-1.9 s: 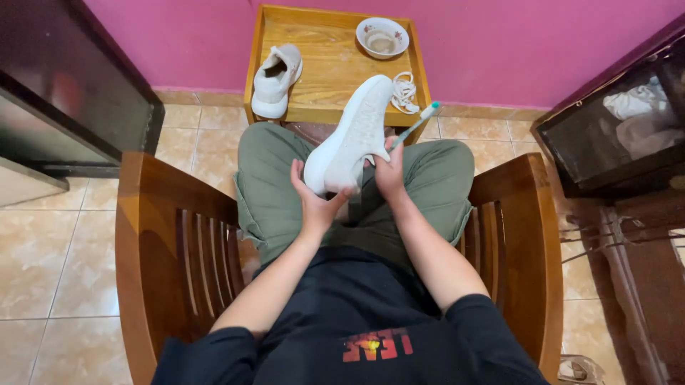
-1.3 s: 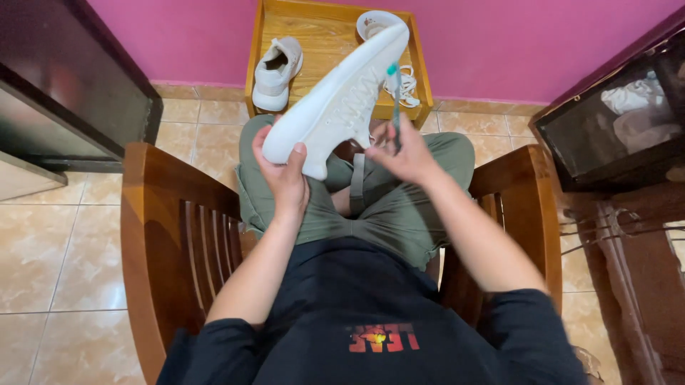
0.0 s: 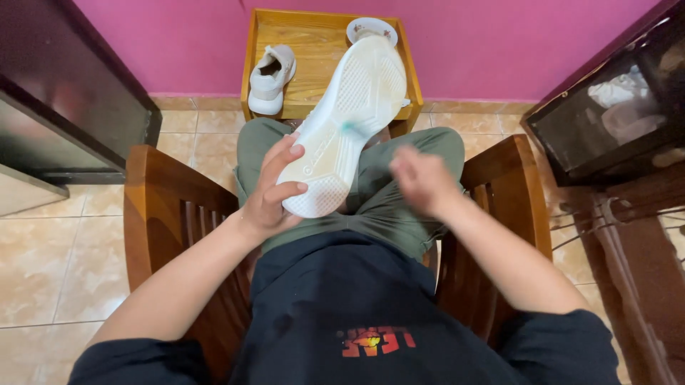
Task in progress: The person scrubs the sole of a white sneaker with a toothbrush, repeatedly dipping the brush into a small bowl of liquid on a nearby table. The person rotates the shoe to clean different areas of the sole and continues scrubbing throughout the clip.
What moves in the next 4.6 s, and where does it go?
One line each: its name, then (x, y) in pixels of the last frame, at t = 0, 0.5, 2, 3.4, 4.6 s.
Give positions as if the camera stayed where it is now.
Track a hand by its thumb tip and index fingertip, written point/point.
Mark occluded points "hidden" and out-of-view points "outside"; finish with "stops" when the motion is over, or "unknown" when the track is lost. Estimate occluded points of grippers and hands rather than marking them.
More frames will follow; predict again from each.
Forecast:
white sneaker: (344, 126) (341, 132) (335, 137) (316, 118) (329, 124)
teal toothbrush: (377, 147) (399, 109) (473, 102) (363, 135) (353, 150)
left hand: (321, 210)/(305, 186) (323, 201)/(309, 176) (289, 165)/(239, 104) (290, 153)/(226, 124) (317, 167)/(246, 131)
right hand: (391, 167)/(400, 169) (411, 140)/(408, 150) (437, 142)/(437, 131) (377, 159)/(372, 146) (363, 181)/(353, 168)

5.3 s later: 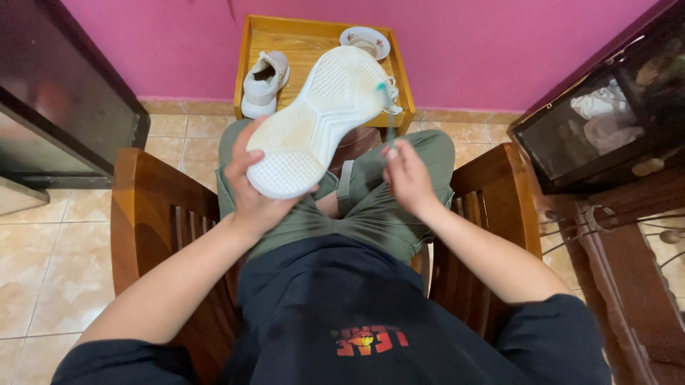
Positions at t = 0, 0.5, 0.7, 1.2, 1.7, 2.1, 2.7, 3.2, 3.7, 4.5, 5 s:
white sneaker: (319, 121) (342, 146) (336, 150) (326, 134) (322, 136) (329, 141) (339, 164) (321, 148) (326, 146) (352, 158) (340, 172)
teal toothbrush: (389, 120) (353, 171) (375, 127) (386, 122) (359, 162) (379, 133) (365, 158) (416, 97) (454, 107) (425, 119) hidden
left hand: (319, 184)/(257, 154) (310, 195)/(308, 190) (319, 202)/(325, 200) (331, 198)/(334, 210) (327, 202)/(331, 208) (328, 204)/(334, 213) (338, 219)/(338, 226) (313, 189)/(308, 147) (283, 148)/(241, 104) (334, 219)/(296, 132) (325, 209)/(282, 116)
right hand: (393, 153)/(382, 156) (363, 188)/(359, 177) (384, 162)/(377, 163) (400, 149)/(396, 141) (382, 178)/(372, 169) (393, 159)/(392, 155) (387, 171)/(380, 172) (423, 128)/(416, 140) (402, 155)/(428, 131) (400, 132)/(395, 140) (372, 195)/(360, 190)

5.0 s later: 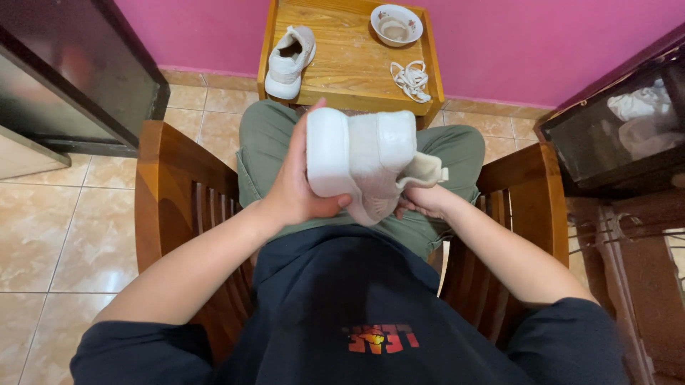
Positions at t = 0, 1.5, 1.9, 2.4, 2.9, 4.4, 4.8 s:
white sneaker: (366, 160) (367, 196) (367, 188) (356, 166) (356, 165) (358, 186) (361, 181)
teal toothbrush: hidden (392, 176) (404, 157) (396, 145) (410, 143) (397, 142) (380, 182)
left hand: (353, 200)/(316, 98) (344, 218)/(372, 141) (343, 210)/(368, 136) (345, 186)/(344, 104) (346, 188)/(346, 109) (362, 234)/(354, 151) (370, 226)/(351, 139)
right hand: (394, 186)/(381, 179) (412, 176)/(416, 174) (422, 158)/(429, 155) (416, 154)/(418, 153) (426, 152)/(438, 157) (415, 150)/(409, 154) (404, 180)/(398, 174)

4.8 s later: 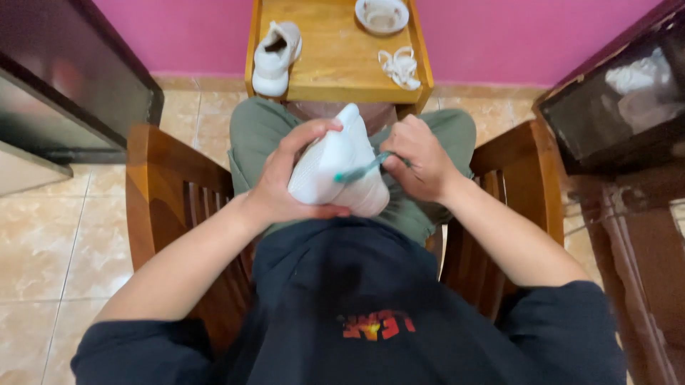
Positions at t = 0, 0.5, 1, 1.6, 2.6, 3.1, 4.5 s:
white sneaker: (338, 166) (333, 164) (342, 121) (387, 66) (372, 72) (373, 79) (356, 73)
teal toothbrush: (364, 168) (391, 123) (410, 107) (454, 93) (421, 66) (384, 133) (387, 84)
left hand: (353, 211)/(324, 124) (356, 214)/(338, 134) (361, 190)/(379, 169) (391, 162)/(357, 135) (319, 97)/(330, 83) (344, 131)/(315, 87) (301, 125)/(310, 98)
right hand: (387, 164)/(382, 159) (412, 128)/(409, 133) (387, 151)/(397, 148) (396, 142)/(418, 136) (452, 67)/(489, 81) (410, 126)/(444, 121) (402, 82)/(431, 87)

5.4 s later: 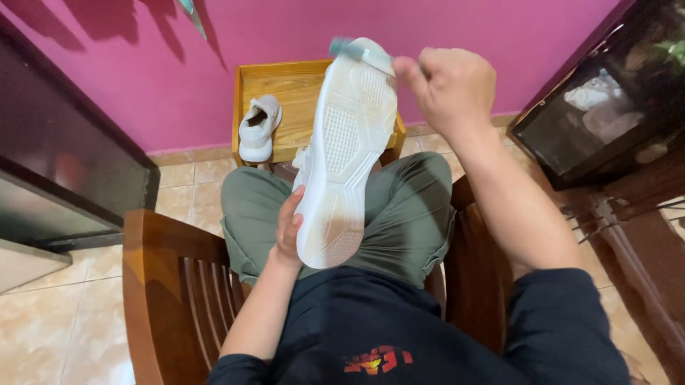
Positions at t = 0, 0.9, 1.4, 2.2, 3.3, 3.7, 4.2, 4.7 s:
white sneaker: (345, 153) (306, 141) (265, 140) (318, 94) (300, 83) stops
white sneaker: (259, 128) (259, 128) (259, 128) (259, 128) (261, 93) (258, 55) (281, 39) (276, 35)
teal toothbrush: (369, 59) (398, 71) (333, 105) (354, 39) (309, 67) (347, 71) (364, 72) (363, 80)
left hand: (336, 221)/(298, 219) (305, 210)/(265, 194) (278, 177)/(258, 159) (324, 128)/(325, 139) (283, 129)/(275, 130) (272, 93)/(259, 98) (283, 86)/(274, 87) (260, 78)/(268, 79)
right hand: (401, 67)/(433, 90) (416, 83)/(426, 109) (311, 129)/(327, 126) (340, 78)/(352, 73) (301, 91)/(314, 90) (357, 85)/(356, 84) (372, 91)/(369, 85) (373, 91)/(370, 88)

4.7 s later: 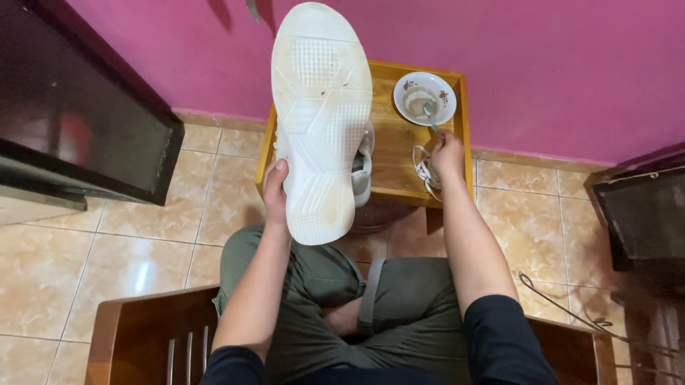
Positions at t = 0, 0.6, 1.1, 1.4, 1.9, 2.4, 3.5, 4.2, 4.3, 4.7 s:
white sneaker: (319, 123) (271, 129) (176, 133) (152, 151) (137, 179) (257, 148) (372, 144) (422, 184) (427, 186) (409, 203)
teal toothbrush: (432, 120) (434, 117) (471, 75) (443, 95) (444, 85) (447, 101) (473, 161) (546, 176) (467, 200) (464, 201)
left hand: (286, 158)/(298, 153) (244, 159)/(263, 154) (177, 200)/(195, 157) (151, 208)/(161, 169) (136, 235)/(163, 190) (219, 187)/(250, 169) (321, 164)/(336, 179) (381, 181)/(382, 202) (385, 183)/(383, 203) (363, 203)/(359, 225)
right hand: (440, 140)/(438, 132) (440, 136)/(437, 128) (471, 104)/(475, 92) (447, 119)/(449, 107) (449, 116)/(451, 102) (451, 130)/(452, 117) (474, 198)/(481, 179) (528, 216)/(541, 201) (473, 224)/(480, 210) (474, 224)/(466, 228)

